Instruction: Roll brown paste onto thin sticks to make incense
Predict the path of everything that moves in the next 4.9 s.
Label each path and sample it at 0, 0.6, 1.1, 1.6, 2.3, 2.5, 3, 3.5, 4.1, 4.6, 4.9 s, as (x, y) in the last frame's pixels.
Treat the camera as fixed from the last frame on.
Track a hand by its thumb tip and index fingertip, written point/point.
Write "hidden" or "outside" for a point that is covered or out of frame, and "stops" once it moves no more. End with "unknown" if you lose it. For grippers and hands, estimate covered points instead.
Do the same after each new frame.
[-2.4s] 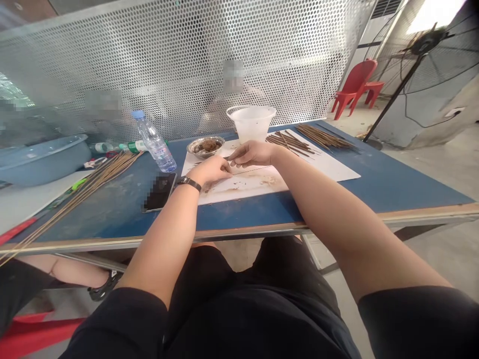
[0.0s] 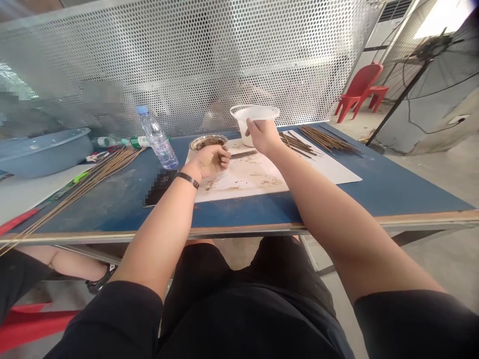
thin incense stick with brown paste coating: (252, 124) (256, 123) (246, 123) (247, 111) (237, 129) (236, 133) (236, 148) (235, 152) (239, 151) (247, 164) (237, 163)
lump of brown paste: (219, 158) (224, 167) (227, 163) (235, 165) (235, 165) (235, 161) (234, 156) (231, 160) (227, 155) (222, 160) (220, 155)
left hand: (227, 155)/(223, 148) (234, 168)/(232, 159) (234, 171)/(233, 162) (239, 171)/(239, 167) (240, 173)/(239, 171) (242, 171)/(241, 168) (240, 165)/(237, 156) (238, 173)/(236, 164) (237, 164)/(234, 160) (229, 168)/(229, 166) (221, 166)/(225, 160)
right hand: (246, 120)/(246, 139) (247, 111)/(245, 129) (229, 121)/(233, 126) (236, 119)/(241, 134) (226, 133)/(233, 145) (226, 135)/(235, 147) (230, 144)/(238, 152) (229, 144)/(238, 152) (229, 144)/(237, 147) (235, 156)/(247, 164) (230, 166)/(237, 164)

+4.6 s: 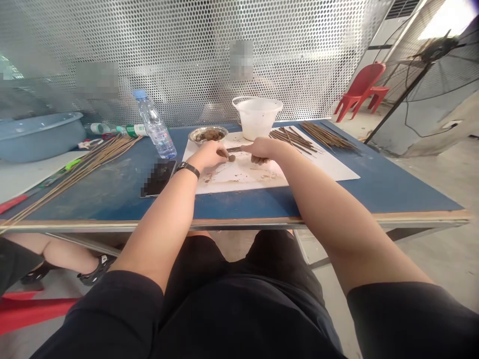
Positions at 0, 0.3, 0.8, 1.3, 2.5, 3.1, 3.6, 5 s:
thin incense stick with brown paste coating: (247, 158) (238, 156) (233, 158) (238, 161) (245, 179) (242, 169) (241, 168) (251, 178)
lump of brown paste: (222, 153) (220, 147) (220, 144) (218, 142) (220, 142) (220, 142) (223, 143) (220, 146)
left hand: (229, 161)/(229, 159) (221, 159)/(225, 153) (222, 157)/(225, 147) (223, 156)/(225, 145) (228, 156)/(229, 143) (231, 155)/(228, 144) (232, 154)/(231, 144) (226, 150)/(226, 137)
right hand: (236, 149)/(248, 157) (230, 159)/(237, 157) (226, 163)/(231, 161) (237, 165)/(236, 166) (236, 188)/(239, 179) (228, 178)/(235, 164) (224, 179)/(235, 163) (228, 195)/(238, 179)

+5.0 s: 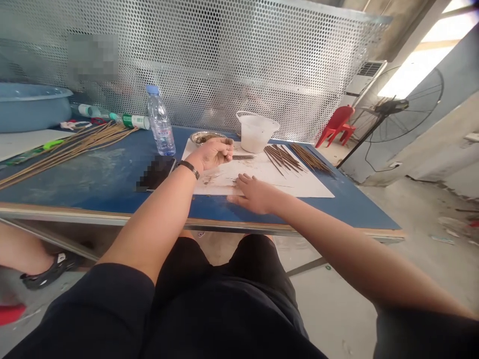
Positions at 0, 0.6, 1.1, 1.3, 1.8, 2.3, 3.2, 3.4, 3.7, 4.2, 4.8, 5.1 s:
thin incense stick with brown paste coating: (247, 185) (240, 175) (240, 176) (241, 174) (244, 179) (243, 180) (247, 187) (243, 185) (238, 173) (243, 180) (249, 184) (246, 178)
left hand: (229, 156)/(230, 145) (231, 153)/(229, 144) (235, 153)/(234, 146) (235, 153)/(233, 145) (235, 152)/(237, 144) (229, 158)/(231, 145) (223, 156)/(222, 145) (222, 155)/(221, 144) (228, 151)/(223, 143) (228, 152)/(219, 146) (228, 154)/(220, 148) (227, 158)/(224, 153)
right hand: (226, 198)/(234, 185) (224, 182)/(231, 175) (223, 184)/(232, 172) (224, 180)/(234, 167) (224, 188)/(235, 173) (224, 188)/(233, 175) (224, 202)/(235, 182) (220, 191)/(233, 175) (219, 177)/(230, 165) (220, 189)/(233, 172) (230, 200)/(237, 180) (229, 182)/(239, 168)

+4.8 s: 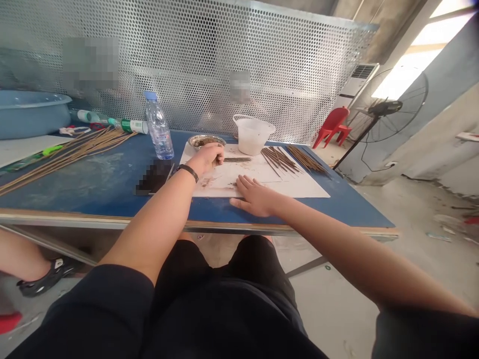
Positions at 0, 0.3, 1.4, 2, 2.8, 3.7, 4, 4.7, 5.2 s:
thin incense stick with brown paste coating: (246, 185) (243, 180) (244, 165) (240, 168) (241, 166) (243, 168) (249, 170) (244, 176) (246, 181)
lump of brown paste: (219, 159) (220, 161) (229, 164) (232, 166) (226, 163) (226, 162) (219, 165) (220, 162) (219, 158)
left hand: (225, 157)/(217, 151) (225, 161)/(222, 156) (232, 166)/(230, 170) (235, 170)/(230, 174) (228, 170)/(229, 168) (232, 171)/(233, 161) (223, 170)/(222, 172) (227, 167)/(221, 168) (228, 164)/(221, 161)
right hand: (228, 202)/(235, 182) (227, 184)/(236, 170) (250, 170)/(248, 172) (243, 169)/(243, 173) (254, 171)/(252, 170) (259, 170)/(257, 170) (264, 172)/(264, 170) (230, 180)/(236, 167) (242, 186)/(244, 186)

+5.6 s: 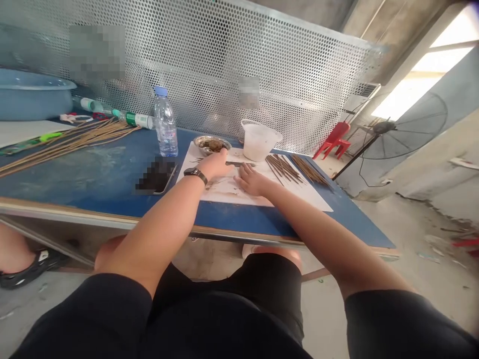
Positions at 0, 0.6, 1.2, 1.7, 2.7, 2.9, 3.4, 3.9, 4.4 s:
thin incense stick with brown paste coating: (245, 177) (248, 185) (250, 190) (246, 180) (248, 187) (252, 193) (242, 181) (247, 190) (243, 185)
left hand: (233, 169)/(225, 155) (232, 173)/(227, 165) (230, 175)/(228, 169) (231, 175)/(228, 171) stops
right hand: (233, 179)/(239, 169) (240, 192)/(245, 178) (241, 210)/(244, 191) (232, 182)/(240, 170) (229, 198)/(240, 180) (233, 214)/(238, 193) (225, 181)/(236, 170) (228, 206)/(236, 187) (224, 188)/(233, 175)

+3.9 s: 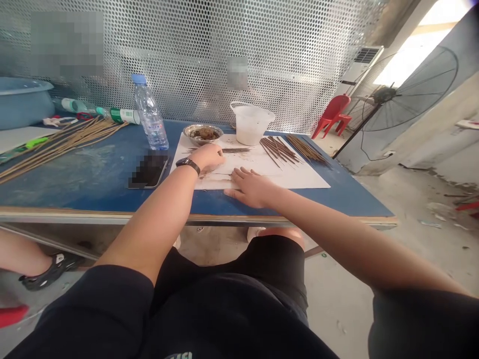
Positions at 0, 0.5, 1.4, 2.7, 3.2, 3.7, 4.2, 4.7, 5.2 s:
thin incense stick with brown paste coating: (242, 175) (238, 171) (241, 175) (248, 167) (236, 166) (233, 176) (230, 168) (239, 176) (236, 172)
right hand: (223, 192)/(231, 173) (219, 175)/(228, 161) (225, 180)/(232, 164) (266, 169)/(262, 171) (235, 161)/(234, 159) (213, 189)/(223, 175) (211, 170)/(223, 159) (219, 193)/(226, 174) (218, 178)/(226, 165)

